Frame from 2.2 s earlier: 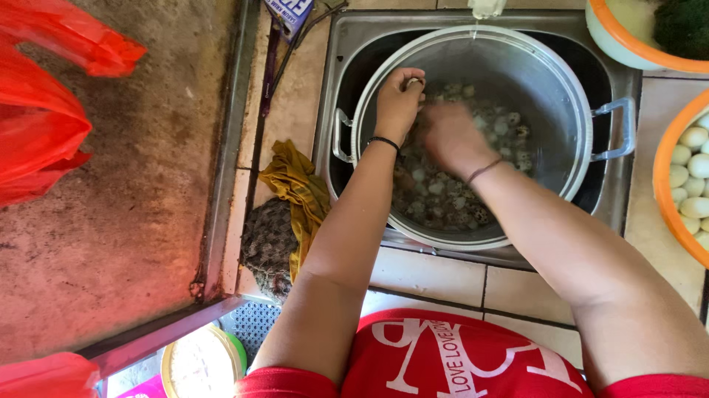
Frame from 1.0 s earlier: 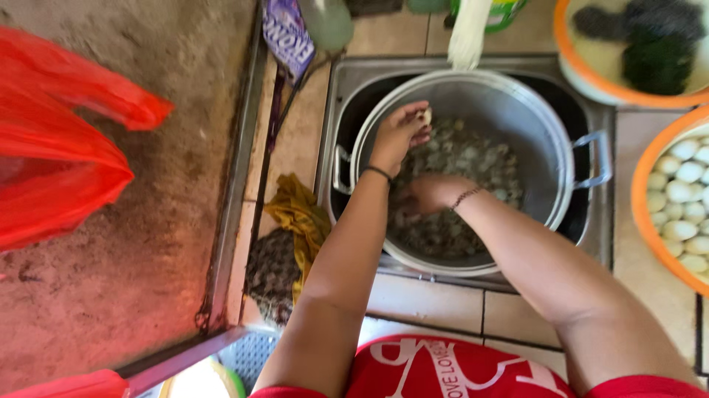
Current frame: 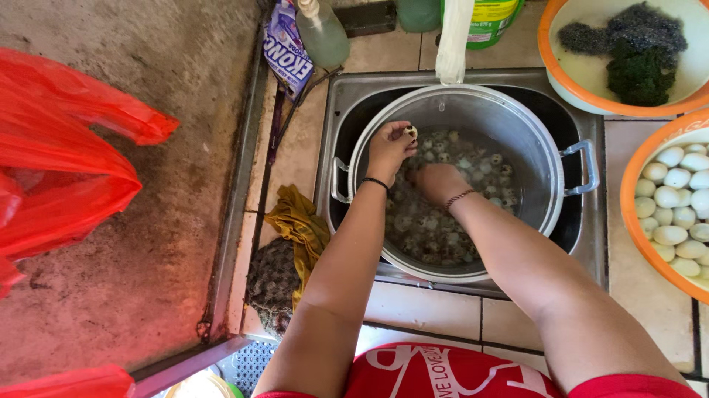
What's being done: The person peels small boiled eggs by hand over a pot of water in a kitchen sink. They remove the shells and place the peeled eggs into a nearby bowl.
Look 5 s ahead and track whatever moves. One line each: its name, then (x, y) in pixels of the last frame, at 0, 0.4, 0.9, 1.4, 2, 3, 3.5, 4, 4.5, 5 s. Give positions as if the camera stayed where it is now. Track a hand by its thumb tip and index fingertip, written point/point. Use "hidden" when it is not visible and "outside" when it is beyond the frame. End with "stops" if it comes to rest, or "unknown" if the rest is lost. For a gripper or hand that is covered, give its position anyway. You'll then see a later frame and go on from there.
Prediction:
small speckled quail egg: (411, 133) (414, 132) (420, 133) (410, 130) (428, 135) (428, 136) stops
left hand: (410, 135)/(408, 126) (408, 133)/(412, 123) (414, 134)/(418, 129) (410, 132)/(411, 121) (429, 143)/(431, 128) (425, 137)/(431, 127) (422, 134)/(426, 134) stops
right hand: (424, 185)/(421, 183) (443, 119)/(441, 99) (424, 135)/(422, 120) (434, 146)/(429, 131) (436, 136)/(435, 127) (436, 136)/(439, 129) (433, 129)/(435, 128) (437, 126)/(438, 127) (429, 128)/(435, 128) (439, 122)/(437, 128)

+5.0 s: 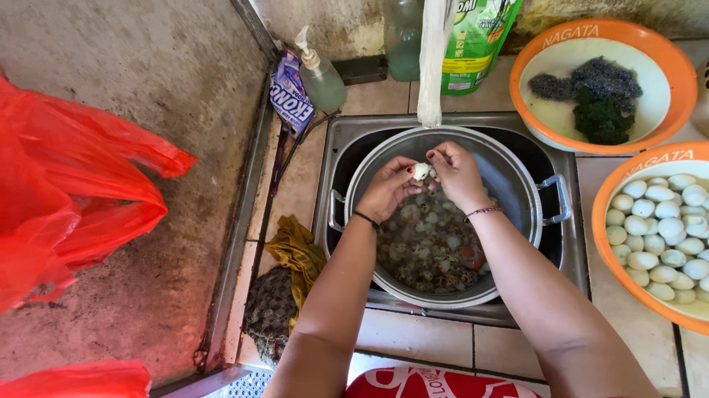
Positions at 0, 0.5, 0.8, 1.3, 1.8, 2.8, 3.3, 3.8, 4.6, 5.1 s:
small speckled quail egg: (421, 171) (421, 170) (422, 169) (418, 172) (426, 175) (425, 179) (422, 176) (451, 181) (511, 190) hidden
left hand: (412, 167)/(418, 164) (414, 173)/(415, 162) (413, 172)/(419, 162) (421, 180)/(416, 160) (427, 183)/(424, 173) (415, 179)/(423, 172) (416, 171)/(421, 169) (405, 214)/(393, 212) (429, 208)/(420, 193) (403, 227)/(407, 213)
right hand: (430, 154)/(428, 160) (429, 156)/(427, 159) (432, 156)/(431, 158) (428, 161)/(428, 165) (427, 159)/(434, 165) (430, 150)/(444, 164) (424, 162)/(430, 166) (428, 191)/(438, 192) (498, 205)/(505, 187) (463, 216)/(457, 211)

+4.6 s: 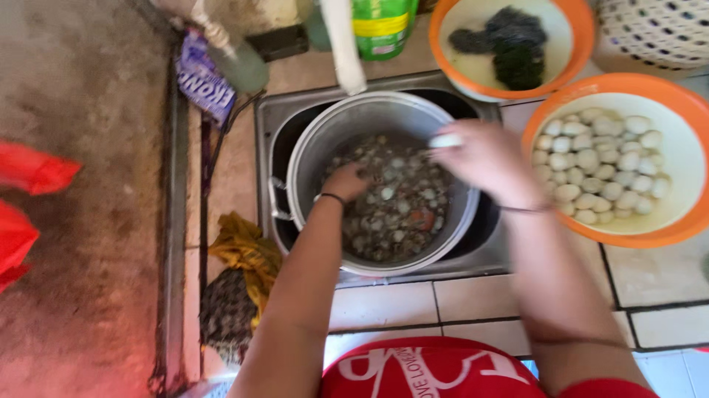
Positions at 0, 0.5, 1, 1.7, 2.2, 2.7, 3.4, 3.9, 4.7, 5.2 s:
small speckled quail egg: hidden hidden hidden (363, 165) (360, 155) (363, 151) (369, 151) (373, 148) (373, 211) (372, 223)
speckled quail eggshell: hidden hidden hidden (369, 150) (372, 135) hidden hidden hidden hidden hidden
left hand: (374, 178)/(364, 165) (354, 202)/(355, 188) (352, 210)/(348, 203) (355, 162)/(366, 154) (356, 154)/(360, 145) (360, 158)/(363, 141) (370, 158)/(370, 143) (369, 156)/(369, 139) (370, 219)/(373, 203) (363, 222)/(369, 212)
right hand: (435, 158)/(439, 140) (407, 178)/(401, 175) (382, 184)/(379, 174) (372, 159)/(365, 145) (377, 141)/(367, 123) (375, 151)/(372, 146) (377, 149)/(373, 148) (380, 146)/(376, 145) (380, 220)/(380, 207) (380, 223)/(385, 217)

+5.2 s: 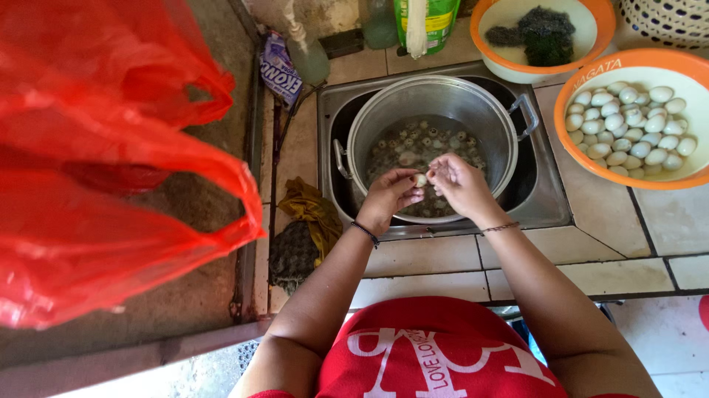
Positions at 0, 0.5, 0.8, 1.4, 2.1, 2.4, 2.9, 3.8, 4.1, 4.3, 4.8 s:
small speckled quail egg: (420, 179) (425, 184) (424, 185) (427, 169) (424, 171) (425, 172) (429, 173) (428, 167) (428, 165) (427, 164) (577, 99)
left hand: (412, 179)/(416, 173) (420, 186)/(418, 176) (417, 188)/(420, 173) (423, 177)/(422, 166) (425, 177)/(425, 165) (427, 180)/(427, 167) (429, 177)/(430, 166) (403, 191)/(405, 185) (412, 193)/(414, 181) (424, 165)/(423, 161) (394, 195)/(391, 194)
right hand: (428, 175)/(432, 173) (432, 172)/(430, 174) (431, 174)/(429, 178) (436, 164)/(436, 165) (438, 161)/(438, 165) (431, 167)/(434, 169) (440, 159)/(442, 163) (446, 179)/(441, 169) (439, 183)/(434, 168) (424, 169)/(426, 159) (553, 107)/(568, 84)

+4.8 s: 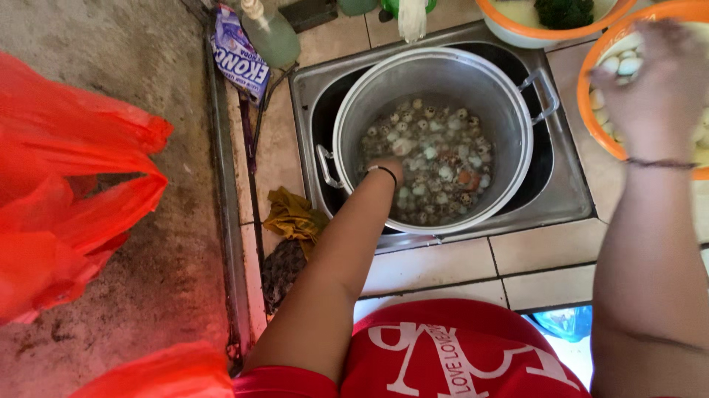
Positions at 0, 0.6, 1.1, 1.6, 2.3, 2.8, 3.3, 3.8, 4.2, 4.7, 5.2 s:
left hand: (395, 176)/(391, 174) (397, 190)/(393, 189) (389, 184)/(383, 183) (389, 189)/(383, 189) (410, 164)/(409, 161) (413, 139)/(414, 126) (409, 127)/(410, 128) (415, 131)/(411, 132) (404, 126)/(412, 125) (409, 129)/(410, 134) (410, 130)/(409, 138)
right hand: (593, 78)/(617, 47) (431, 203)/(426, 200) (430, 208)/(426, 206) (407, 212)/(401, 206) (422, 142)/(419, 131) (430, 131)/(424, 117) (419, 137)/(417, 122) (424, 132)/(421, 124) (425, 131)/(422, 121) (419, 139)/(416, 130) (423, 138)/(416, 131)

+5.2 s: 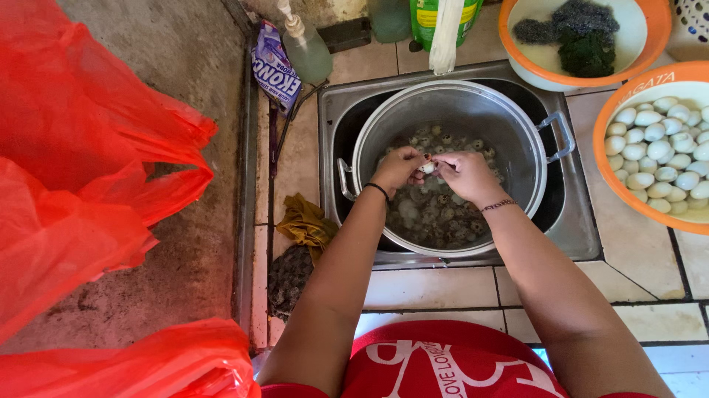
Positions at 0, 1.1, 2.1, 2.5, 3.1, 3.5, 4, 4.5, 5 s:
small speckled quail egg: (428, 167) (426, 160) (430, 152) (434, 157) (431, 156) hidden hidden hidden hidden
left hand: (428, 155)/(425, 163) (427, 148)/(428, 149) (434, 157)/(434, 149) (435, 163)/(438, 150) (432, 162)/(432, 150) (400, 194)/(399, 188) (432, 167)/(429, 171) (400, 205)/(403, 198) (410, 190)/(410, 188)
right hand: (440, 165)/(434, 158) (434, 158)/(435, 154) (447, 155)/(438, 148) (450, 150)/(441, 146) (444, 153)/(440, 150) (448, 185)/(455, 188) (433, 177)/(433, 163) unknown

